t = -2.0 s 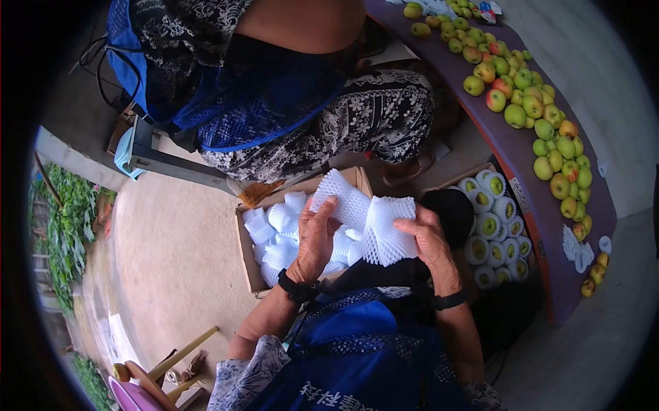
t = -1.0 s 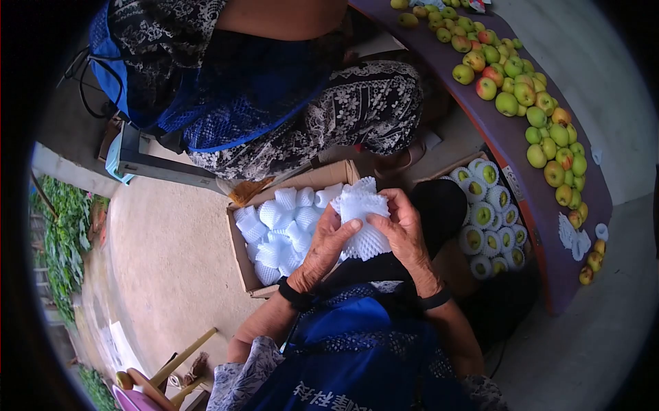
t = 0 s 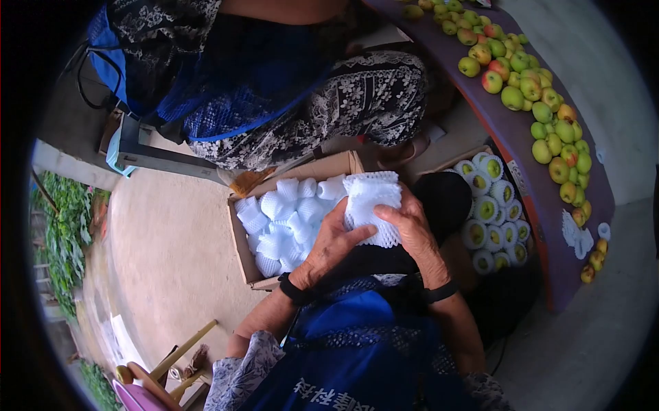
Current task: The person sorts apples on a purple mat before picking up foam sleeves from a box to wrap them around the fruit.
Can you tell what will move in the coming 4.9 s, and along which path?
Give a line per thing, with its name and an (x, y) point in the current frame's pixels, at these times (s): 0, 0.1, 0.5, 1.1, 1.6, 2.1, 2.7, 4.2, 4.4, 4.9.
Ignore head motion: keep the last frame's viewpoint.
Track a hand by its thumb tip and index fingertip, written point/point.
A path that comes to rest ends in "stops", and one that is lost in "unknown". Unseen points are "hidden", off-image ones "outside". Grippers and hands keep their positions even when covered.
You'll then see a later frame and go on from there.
stack of white foam sleeves: (374, 209) (377, 210) (387, 199) (385, 204) (383, 212) (385, 228) (392, 215) (386, 224) stops
white foam sleeve: hidden hidden hidden hidden (313, 195) (349, 198) (359, 194) (355, 208) stops
left hand: (376, 230)/(369, 201) (376, 231)/(371, 201) (281, 215)/(278, 209) (300, 226)/(292, 212) (307, 204)/(299, 188) (346, 215)/(351, 183) (357, 204)/(358, 189) (349, 217)/(347, 196) (362, 225)/(357, 202) (364, 225)/(363, 202)
right hand: (380, 207)/(377, 186) (381, 206)/(376, 187) (400, 181)/(390, 172) (392, 188)/(386, 178) (390, 195)/(380, 184) (386, 217)/(371, 192) (400, 200)/(385, 186) (397, 208)/(382, 192) stops

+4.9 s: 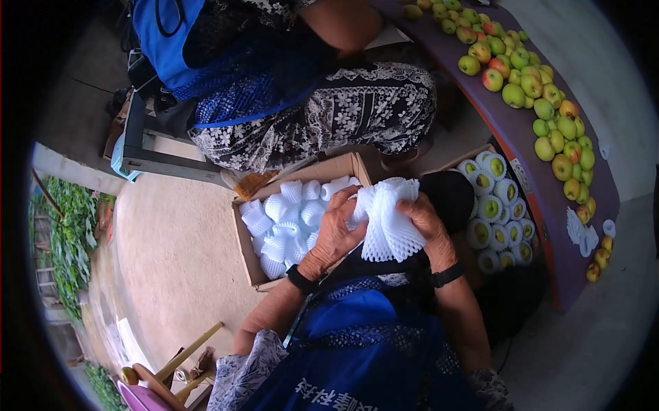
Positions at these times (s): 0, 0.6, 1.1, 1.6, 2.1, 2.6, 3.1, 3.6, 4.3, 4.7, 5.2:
stack of white foam sleeves: (392, 219) (384, 239) (389, 227) (393, 218) (394, 212) (387, 214) (385, 216) (382, 216) (381, 210) (390, 204) (389, 202)
white foam sleeve: (361, 206) (355, 223) (350, 213) (355, 191) (354, 191) (354, 202) hidden hidden hidden hidden hidden
left hand: (367, 223)/(366, 200) (360, 236)/(360, 222) (351, 225)/(350, 215) (330, 207)/(339, 197) (330, 212)/(333, 193) (356, 208)/(358, 201) (381, 211)/(387, 185) (365, 211)/(375, 194) (384, 226)/(372, 194) (381, 218)/(376, 180) (308, 233)/(302, 226)
right hand: (400, 202)/(384, 189) (390, 226)/(376, 211) (399, 211)/(384, 197) (403, 203)/(388, 191) (405, 199)/(391, 185) (395, 201)/(384, 187) (396, 203)/(385, 185) (389, 206)/(380, 192) (380, 209)/(388, 177) (398, 198)/(385, 178) unknown

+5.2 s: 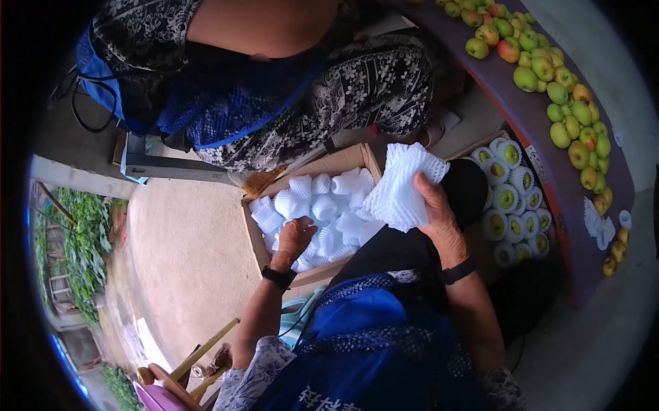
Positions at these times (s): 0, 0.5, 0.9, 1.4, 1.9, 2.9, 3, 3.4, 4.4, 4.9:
stack of white foam sleeves: (398, 192) (397, 189) (396, 198) (396, 207) (396, 209) (410, 194) (410, 198) (410, 210) (408, 201) (385, 205)
white foam sleeve: hidden hidden (328, 199) (360, 192) (359, 199) (373, 183) (370, 186) (365, 196) (345, 187) (363, 179)
left hand: (316, 227)/(310, 220) (326, 217)/(324, 201) (329, 204)/(327, 189) (364, 205)/(369, 177) (366, 200)/(367, 188) (339, 187)/(348, 184) (331, 181)/(351, 193) (359, 179)/(390, 188) (337, 187)/(336, 170) (360, 186)/(365, 169)

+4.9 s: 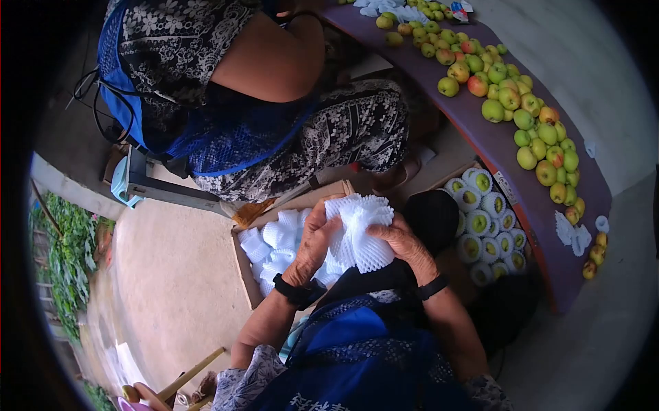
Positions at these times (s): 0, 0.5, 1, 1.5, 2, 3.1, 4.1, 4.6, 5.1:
stack of white foam sleeves: (364, 232) (362, 230) (366, 230) (369, 222) (369, 223) (376, 229) (387, 230) stops
white foam sleeve: hidden hidden hidden hidden hidden (339, 215) (345, 228) (346, 233) (350, 238)
left hand: (342, 217)/(346, 202) (360, 236)/(351, 203) (340, 238)/(334, 204) (282, 250)/(270, 237) (274, 241)/(265, 225) (332, 213)/(334, 207) (337, 236)/(352, 207) (335, 232)/(341, 221) (340, 244)/(354, 216)
right hand: (369, 229)/(360, 213) (360, 230)/(358, 209) (369, 229)/(363, 206) (381, 215)/(370, 198) (380, 218)/(368, 201) (389, 223)/(371, 205) (400, 213)/(382, 213) stops

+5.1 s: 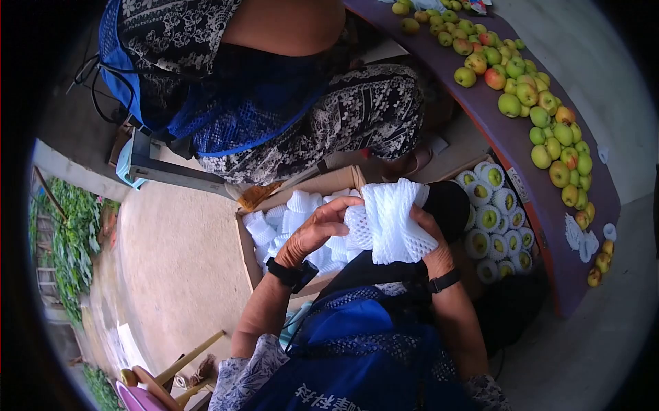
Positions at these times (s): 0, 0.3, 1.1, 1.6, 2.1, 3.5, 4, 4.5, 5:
stack of white foam sleeves: (397, 221) (393, 222) (393, 208) (394, 210) (369, 222) (386, 202) (382, 204) (380, 211) (383, 218)
white foam sleeve: (358, 226) (352, 220) (339, 196) (335, 189) (349, 190) hidden hidden hidden hidden
white foam sleeve: hidden hidden hidden hidden hidden hidden hidden (307, 206) (342, 202)
left hand: (348, 232)/(364, 203) (345, 226)/(347, 205) (309, 199)/(313, 181) (331, 191)/(330, 179) (354, 199)/(357, 189) (286, 222)/(288, 214) (298, 224)/(283, 217) (303, 223)/(297, 222) (340, 215)/(335, 207)
right hand: (412, 204)/(388, 201) (408, 206)/(385, 204) (413, 195)/(390, 186) (415, 196)/(391, 188) (380, 219)/(368, 203) (401, 198)/(387, 181) (401, 199)/(382, 186) (398, 205)/(379, 191) (406, 211)/(382, 196)

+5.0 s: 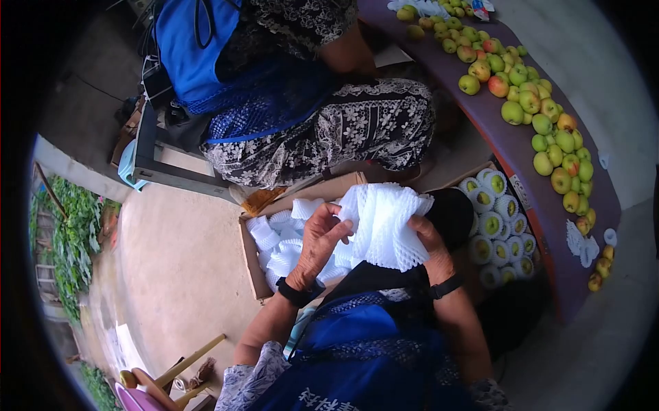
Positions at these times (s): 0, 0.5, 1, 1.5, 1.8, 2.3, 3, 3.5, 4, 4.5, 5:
stack of white foam sleeves: (389, 225) (389, 226) (385, 227) (382, 237) (385, 235) (388, 240) (400, 233) (405, 228) (399, 225) (411, 219) (392, 237)
white foam sleeve: (349, 210) (344, 211) (345, 214) (342, 225) (339, 227) (329, 208) (346, 201) (353, 210) (351, 206) (357, 213) (338, 197)
left hand: (347, 222)/(342, 214) (342, 227)/(335, 216) (349, 235)/(348, 217) (349, 245)/(352, 221) (339, 237)/(343, 220) (316, 209)/(327, 196) (352, 217)/(343, 195) (359, 228)/(353, 208) (358, 227)/(350, 204) (357, 228)/(345, 202) (352, 221)/(350, 199)
right hand: (412, 218)/(388, 204) (409, 218)/(383, 205) (407, 218)/(383, 206) (398, 229)/(374, 214) (405, 226)/(382, 216) (408, 225)/(386, 215) (409, 223)/(395, 215) (405, 225)/(401, 213) (411, 218)/(400, 209) (403, 222)/(408, 204) (399, 233)/(391, 214)

